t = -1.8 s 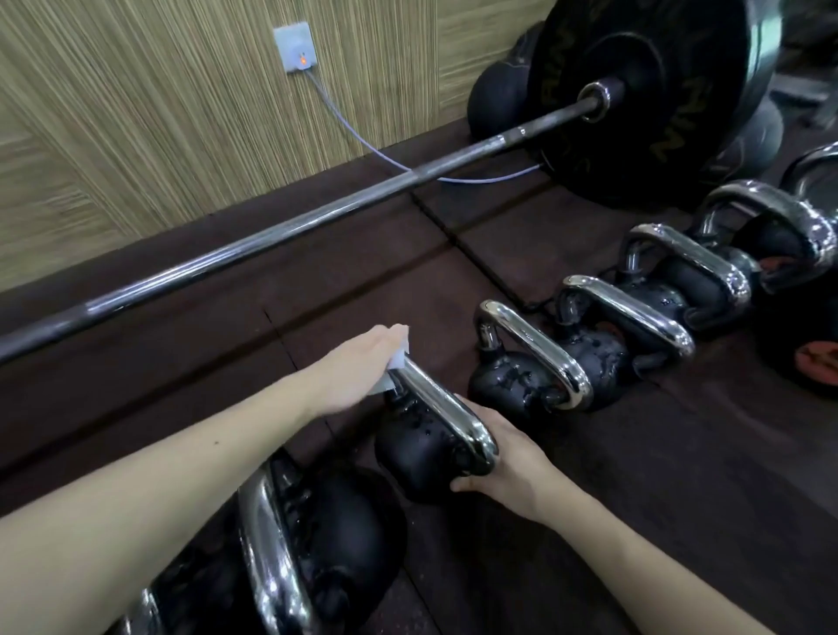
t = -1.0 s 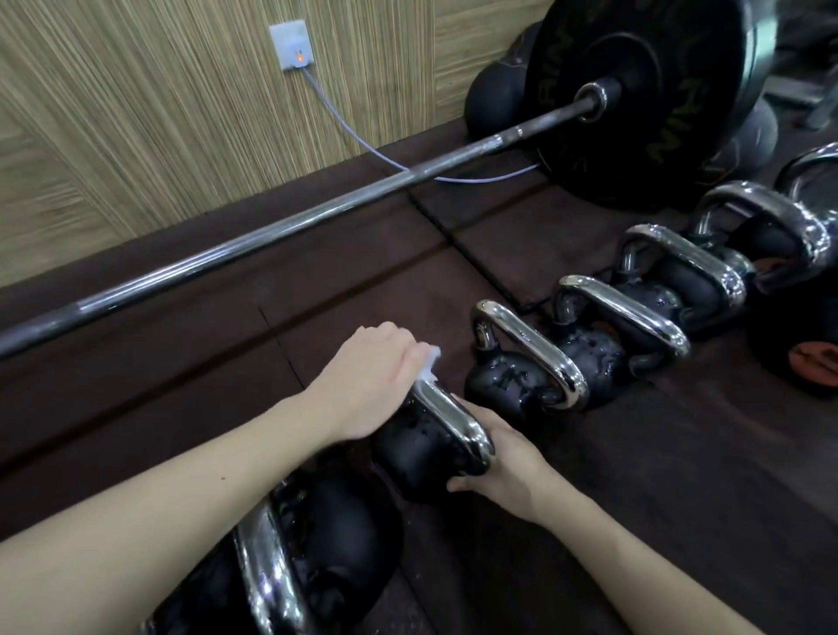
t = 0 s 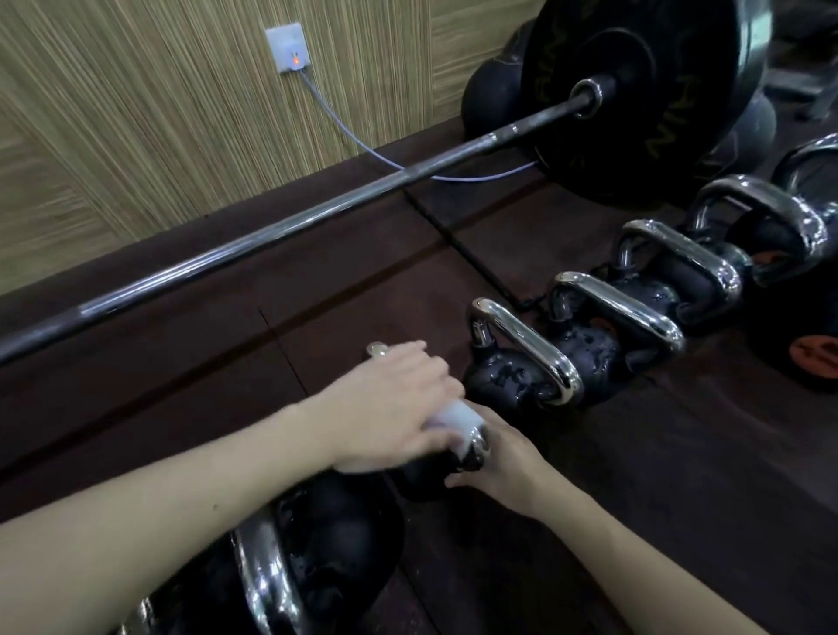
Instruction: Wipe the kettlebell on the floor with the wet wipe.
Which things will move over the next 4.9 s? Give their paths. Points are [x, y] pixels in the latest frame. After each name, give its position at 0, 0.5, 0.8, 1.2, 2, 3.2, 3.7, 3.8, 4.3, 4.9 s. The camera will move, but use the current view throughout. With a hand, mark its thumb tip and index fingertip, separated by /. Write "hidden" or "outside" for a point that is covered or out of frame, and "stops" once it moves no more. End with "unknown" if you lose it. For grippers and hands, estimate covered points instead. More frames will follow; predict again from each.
white wet wipe: [456, 423] [494, 467] [414, 383] [446, 408] [490, 455] [404, 347] [488, 446] [453, 411] [495, 458] [421, 367]
left hand: [460, 434]/[448, 403] [482, 478]/[480, 440] [423, 389]/[413, 376] [454, 422]/[444, 405] [467, 468]/[471, 434] [399, 324]/[387, 363] [485, 445]/[466, 433] [452, 394]/[435, 398] [490, 467]/[470, 449] [417, 361]/[413, 374]
right hand: [445, 486]/[448, 408] [448, 469]/[445, 418] [445, 488]/[447, 393] [446, 486]/[446, 399] [444, 476]/[443, 404] [445, 486]/[452, 391] [449, 479]/[450, 410] [445, 488]/[450, 399] [471, 473]/[461, 416] [444, 485]/[450, 391]

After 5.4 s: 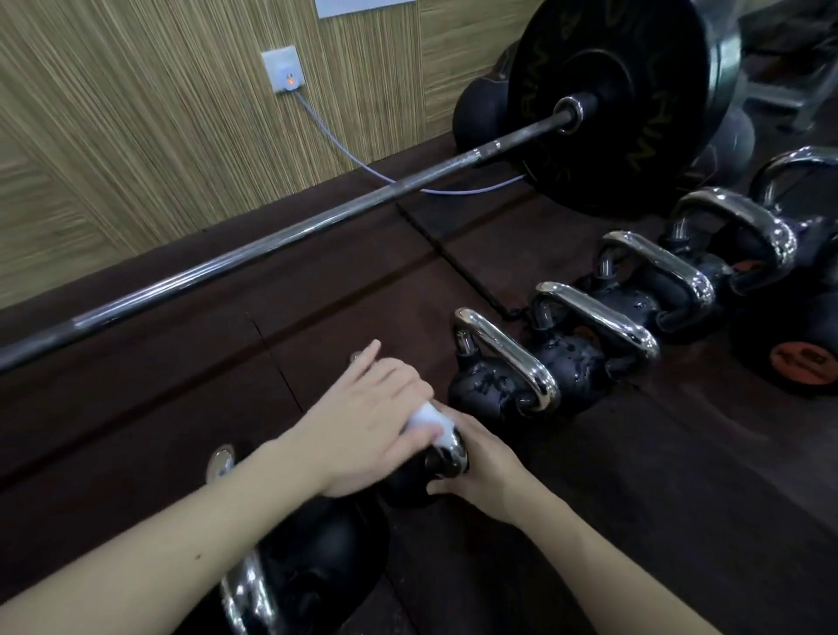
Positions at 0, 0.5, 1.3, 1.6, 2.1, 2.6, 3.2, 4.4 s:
white wet wipe: [429, 422] [408, 321] [531, 352] [521, 346] [499, 328] [518, 348] [504, 319] [512, 332]
left hand: [433, 424]/[422, 407] [389, 297]/[392, 336] [528, 329]/[506, 351] [512, 325]/[496, 348] [491, 309]/[476, 328] [507, 334]/[501, 349] [493, 309]/[478, 334] [504, 316]/[489, 335]
right hand: [429, 490]/[434, 402] [505, 441]/[532, 426] [503, 428]/[520, 378] [504, 429]/[521, 377] [512, 441]/[524, 373] [509, 431]/[520, 377] [511, 423]/[525, 368] [512, 422]/[525, 369]

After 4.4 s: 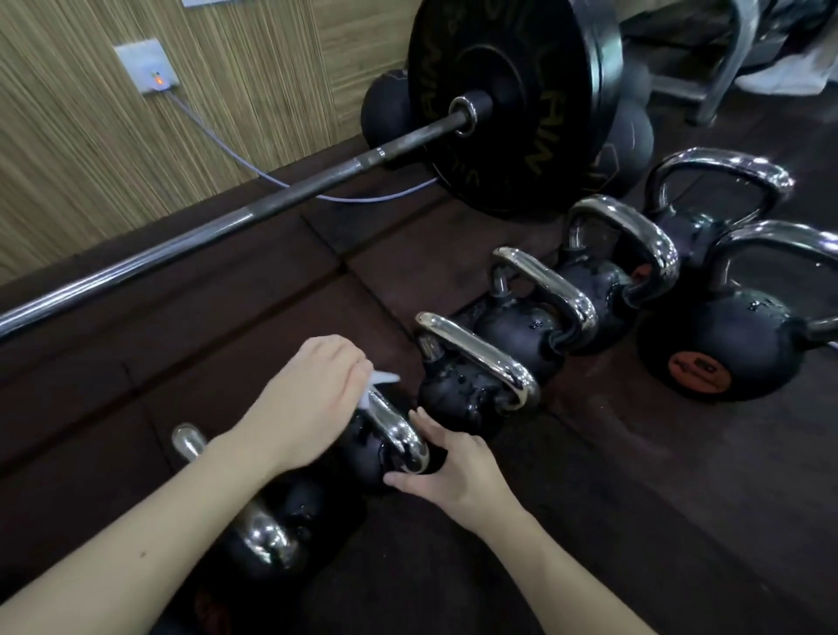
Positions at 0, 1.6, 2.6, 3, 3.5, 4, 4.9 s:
white wet wipe: [377, 380] [361, 308] [487, 360] [551, 407] [485, 345] [449, 322] [446, 317]
left hand: [360, 365]/[356, 382] [349, 288]/[353, 311] [486, 335]/[466, 348] [539, 400]/[523, 397] [478, 336]/[466, 344] [459, 297]/[443, 324] [432, 305]/[429, 326]
right hand: [385, 481]/[411, 409] [482, 447]/[512, 373] [469, 420]/[487, 383] [490, 427]/[498, 410] [464, 420]/[486, 376] [466, 420]/[488, 378] [469, 419]/[495, 375]

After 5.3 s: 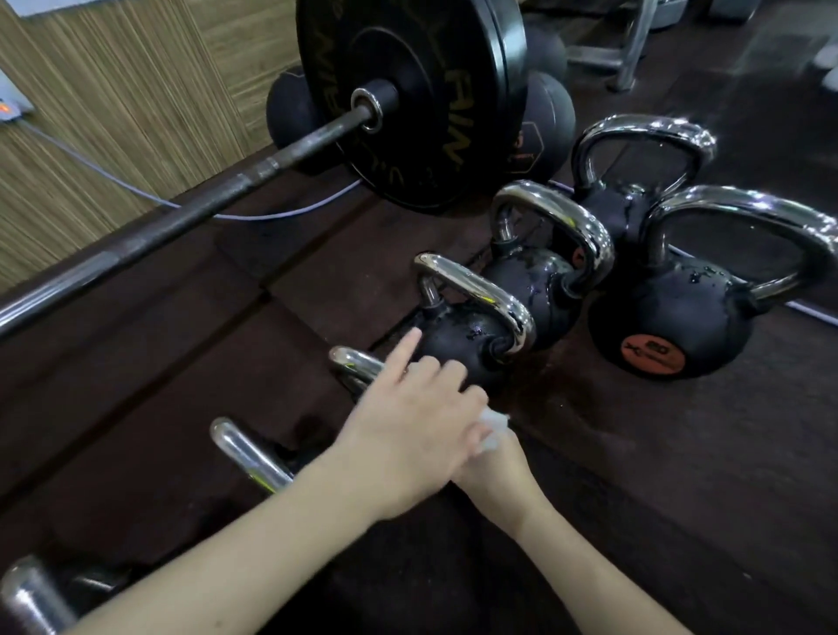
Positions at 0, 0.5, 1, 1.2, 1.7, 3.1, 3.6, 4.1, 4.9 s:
white wet wipe: [488, 428] [429, 380] [401, 367] [350, 347] [371, 245] hidden [473, 264] [526, 320] [492, 294]
left hand: [468, 401]/[449, 408] [403, 381]/[394, 399] [380, 351]/[381, 372] [343, 319]/[356, 368] [353, 209]/[372, 245] [544, 313]/[516, 329] [466, 244]/[450, 272] [511, 294]/[492, 305] [489, 272]/[471, 296]
right hand: [427, 448]/[439, 428] [409, 463]/[422, 421] [411, 461]/[425, 415] [415, 467]/[428, 405] [463, 396]/[491, 352] [471, 386]/[490, 364] [459, 383]/[491, 338] [457, 381]/[478, 332] [468, 389]/[493, 336]

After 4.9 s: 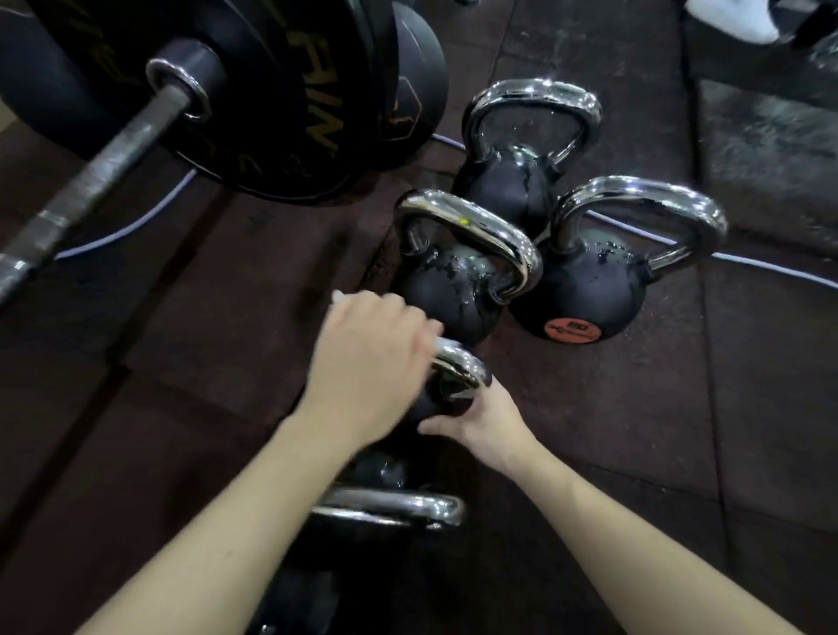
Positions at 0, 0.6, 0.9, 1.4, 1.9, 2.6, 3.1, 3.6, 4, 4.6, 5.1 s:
white wet wipe: [433, 344] [475, 359] [400, 304] [369, 308] [345, 265] [478, 222] [402, 192] [522, 267] [401, 189] [510, 245] [442, 178]
left hand: [427, 326]/[408, 346] [446, 339]/[438, 358] [394, 305]/[399, 319] [445, 322]/[411, 329] [341, 276]/[341, 253] [468, 194]/[456, 221] [400, 208]/[407, 221] [528, 279]/[513, 266] [398, 197]/[413, 204] [506, 224]/[483, 224] [427, 179]/[436, 207]
right hand: [424, 432]/[435, 368] [422, 427]/[429, 381] [422, 426]/[446, 333] [432, 429]/[436, 339] [497, 337]/[512, 260] [475, 325]/[484, 244] [474, 329]/[482, 248] [479, 323]/[474, 283] [472, 329]/[482, 248] [472, 329]/[476, 258] [473, 329]/[482, 249]

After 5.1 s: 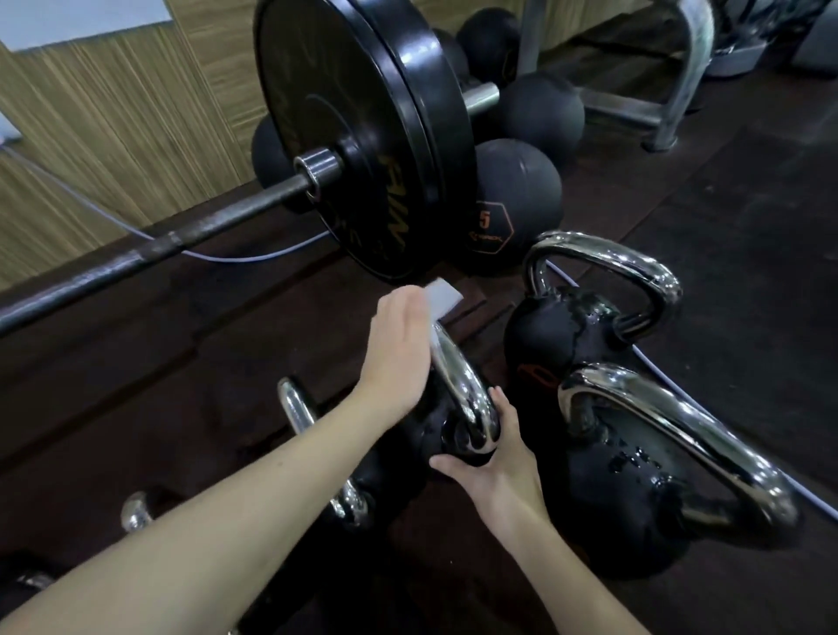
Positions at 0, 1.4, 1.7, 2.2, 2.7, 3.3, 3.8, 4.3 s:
white wet wipe: [439, 300] [425, 303] [480, 379] [420, 299] [501, 429] [438, 300] [615, 417] [679, 346]
left hand: [417, 296]/[428, 324] [421, 300]/[434, 314] [466, 369]/[468, 366] [406, 294]/[421, 312] [485, 422]/[483, 401] [413, 279]/[409, 315] [619, 312]/[646, 339] [746, 397]/[734, 379]
right hand: [427, 463]/[487, 384] [426, 460]/[488, 382] [428, 464]/[484, 388] [425, 462]/[486, 383] [446, 447]/[484, 386] [497, 590]/[506, 507] [639, 592]/[682, 459] [615, 544]/[654, 448]

